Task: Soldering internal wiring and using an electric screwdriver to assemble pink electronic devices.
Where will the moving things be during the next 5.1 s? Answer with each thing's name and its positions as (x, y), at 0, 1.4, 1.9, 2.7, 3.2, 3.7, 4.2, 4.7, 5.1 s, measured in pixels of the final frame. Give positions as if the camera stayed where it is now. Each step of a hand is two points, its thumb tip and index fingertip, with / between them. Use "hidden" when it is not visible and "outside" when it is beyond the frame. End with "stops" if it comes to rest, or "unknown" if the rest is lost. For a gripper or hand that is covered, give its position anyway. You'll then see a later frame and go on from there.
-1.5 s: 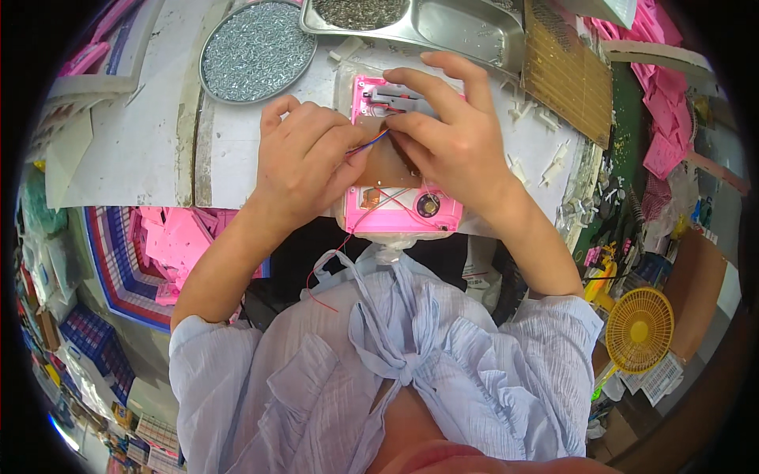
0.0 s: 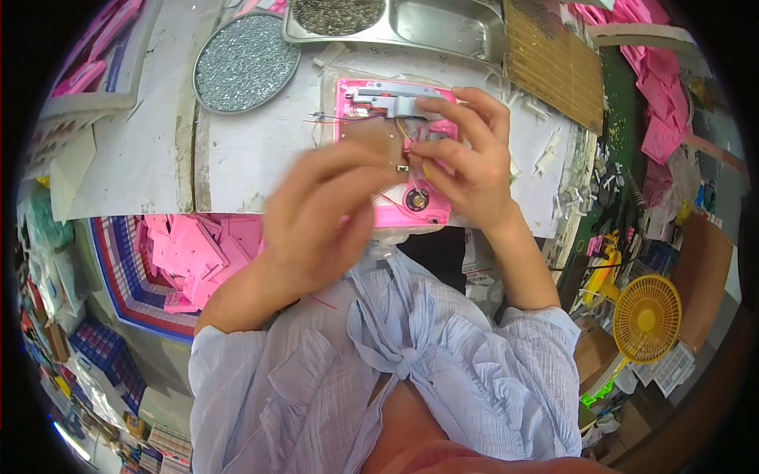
black-handled soldering iron: hidden (606, 223) (481, 111) (520, 209) (508, 213) (506, 213) (509, 221) (514, 218) (512, 206)
left hand: (369, 168)/(378, 148) (424, 136)/(426, 128) (418, 135)/(418, 132) (412, 149)/(415, 139) (416, 149)/(421, 141) (417, 150)/(420, 141) (417, 151)/(419, 144) (415, 154)/(417, 143) (426, 147)/(429, 137)
right hand: (423, 157)/(424, 148) (611, 261)/(611, 230) (438, 137)/(471, 88) (513, 218)/(525, 207) (497, 219)/(509, 206) (493, 217)/(506, 207) (496, 226)/(511, 215) (500, 224)/(516, 214) (499, 210)/(515, 201)

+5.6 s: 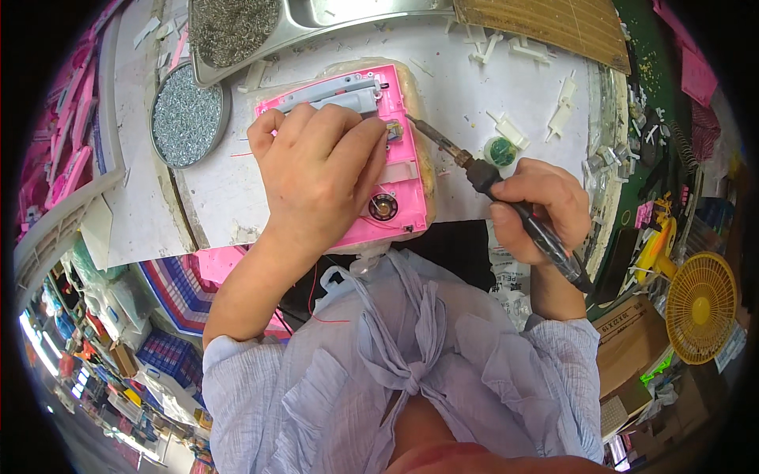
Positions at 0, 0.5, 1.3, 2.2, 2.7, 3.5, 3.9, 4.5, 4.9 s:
black-handled soldering iron: (499, 193) (490, 196) (487, 203) (507, 198) (508, 153) (385, 87) (473, 137) (440, 189) (440, 190)
left hand: (376, 138)/(379, 128) (374, 141)/(380, 131) (374, 144)/(382, 130) (373, 142)/(381, 127) (296, 145)/(297, 130) (329, 140)/(331, 130) (334, 143)/(323, 137) (328, 136)/(317, 135) (328, 135)/(317, 134)
right hand: (488, 199)/(501, 183) (478, 202)/(490, 189) (473, 201)/(479, 197) (491, 204)/(507, 193) (488, 185)/(506, 148) (351, 124)/(343, 57) (419, 156)/(450, 114) (420, 190)/(428, 175) (422, 189)/(421, 183)

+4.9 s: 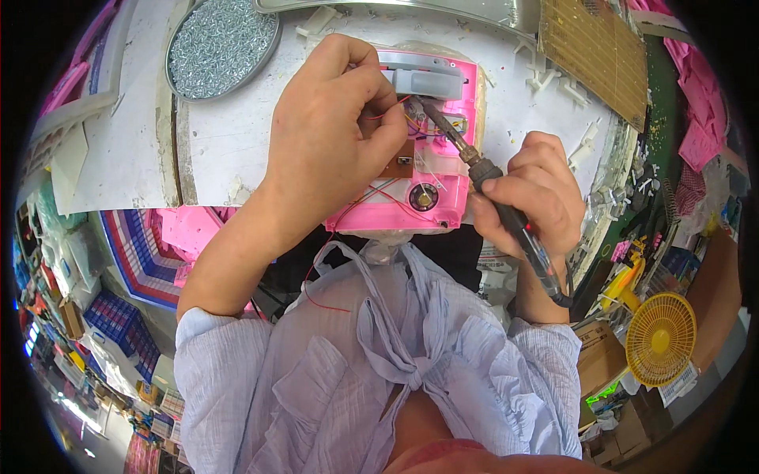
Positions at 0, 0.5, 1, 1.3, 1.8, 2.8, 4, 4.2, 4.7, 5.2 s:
black-handled soldering iron: (496, 193) (503, 189) (501, 180) (500, 178) (527, 200) (554, 199) (522, 237) (527, 239) (532, 245) (525, 240)
left hand: (388, 107)/(379, 103) (388, 104)/(380, 103) (389, 102)/(381, 100) (388, 103)/(380, 99) (389, 101)/(381, 97) (420, 167)/(436, 156) (406, 179)/(417, 171) (407, 179)/(416, 171) (403, 185)/(423, 174) (399, 188)/(422, 173)
right hand: (470, 187)/(488, 182) (479, 186)/(500, 176) (474, 175)/(496, 165) (471, 177)/(495, 162) (502, 200)/(530, 187) (533, 201)/(562, 187) (498, 237)/(509, 222) (508, 243)/(518, 227) (516, 249)/(528, 232) (503, 242)/(514, 226)

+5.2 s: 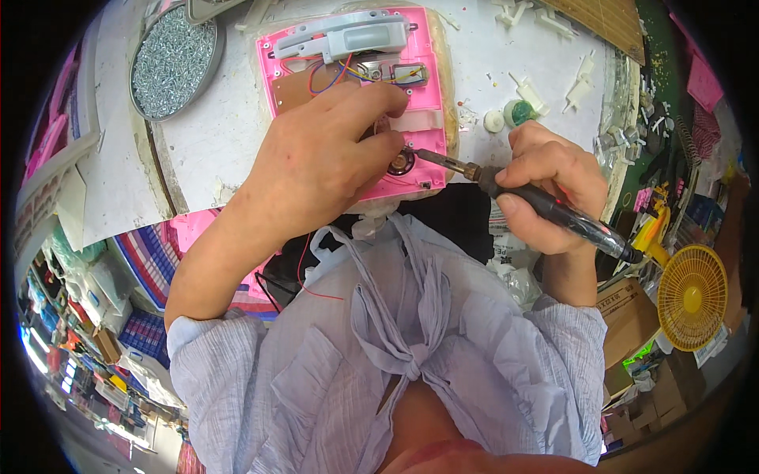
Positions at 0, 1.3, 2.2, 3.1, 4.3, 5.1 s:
black-handled soldering iron: (522, 192) (565, 235) (575, 233) hidden hidden hidden
left hand: (374, 157)/(393, 136) (373, 154)/(390, 135) (373, 160)/(387, 142) (372, 159)/(385, 138) (353, 159)/(380, 138) (372, 110)/(400, 72)
right hand: (497, 198)/(504, 177) (503, 200)/(515, 183) (531, 206)/(543, 183) (690, 175)/(686, 166) (404, 169)/(417, 164) (424, 74)/(451, 77)

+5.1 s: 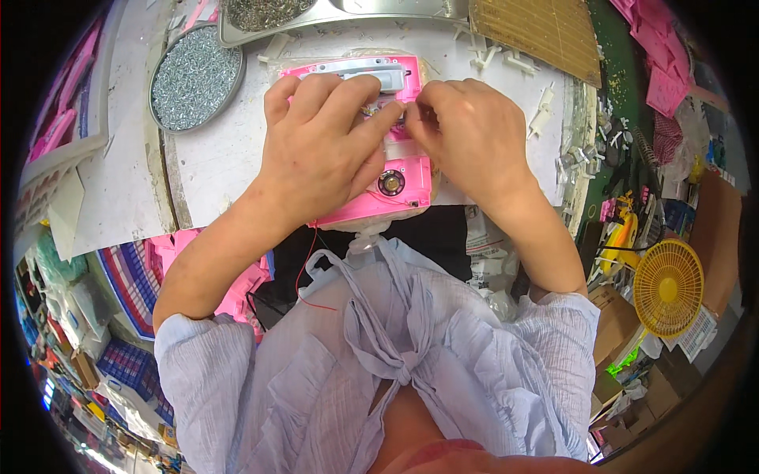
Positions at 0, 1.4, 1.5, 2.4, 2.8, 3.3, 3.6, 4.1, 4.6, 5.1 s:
pink plastic cover panel: hidden hidden hidden hidden hidden (619, 1) (656, 44) (247, 30) (414, 119) (537, 112)
left hand: (369, 141)/(394, 110) (386, 114)/(389, 102) (391, 111)/(395, 97) (392, 116)/(397, 90) (372, 158)/(396, 119) (394, 171)/(409, 122) (401, 156)/(426, 118) (321, 50)/(309, 16) (366, 172)/(332, 77) (401, 104)/(387, 63)
right hand: (412, 112)/(433, 114) (415, 117)/(428, 122) (414, 118)/(427, 122) outside outside (627, 1)/(634, 9) (679, 63)/(681, 71) (376, 93)/outside (492, 160)/(515, 106) (581, 173)/(580, 134)

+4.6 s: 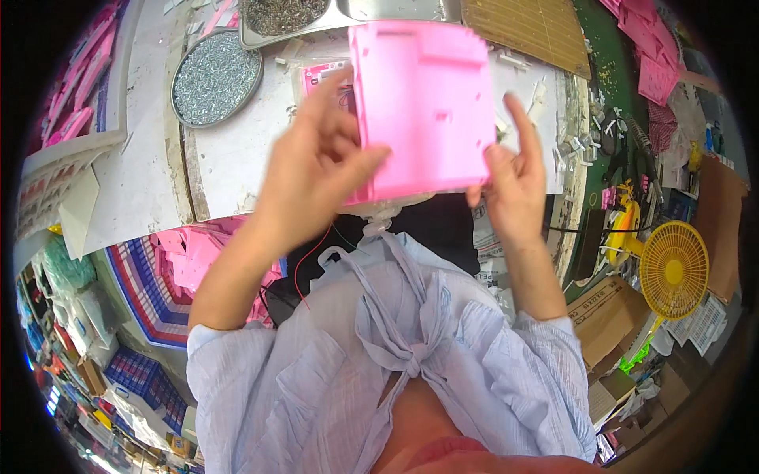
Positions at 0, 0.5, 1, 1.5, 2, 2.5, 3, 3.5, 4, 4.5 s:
pink plastic cover panel: (422, 109) (530, 103) (479, 100) (379, 124) (372, 129) stops
left hand: (381, 156)/(349, 74) (409, 100)/(396, 63) (395, 72)/(390, 16) (341, 144)/(324, 80) (335, 161)/(306, 108) (306, 156)/(300, 126) (221, 92)/(214, 95) (219, 95)/(215, 100) (311, 93)/(297, 107) (313, 106)/(294, 111)
right hand: (492, 145)/(511, 99) (576, 155)/(573, 122) (536, 138)/(531, 104) (426, 162)/(437, 107) (428, 172)/(416, 108) (426, 170)/(408, 113) (367, 96)/(388, 79) (250, 35)/(259, 31) (417, 62)/(419, 55) (245, 57)/(245, 51)

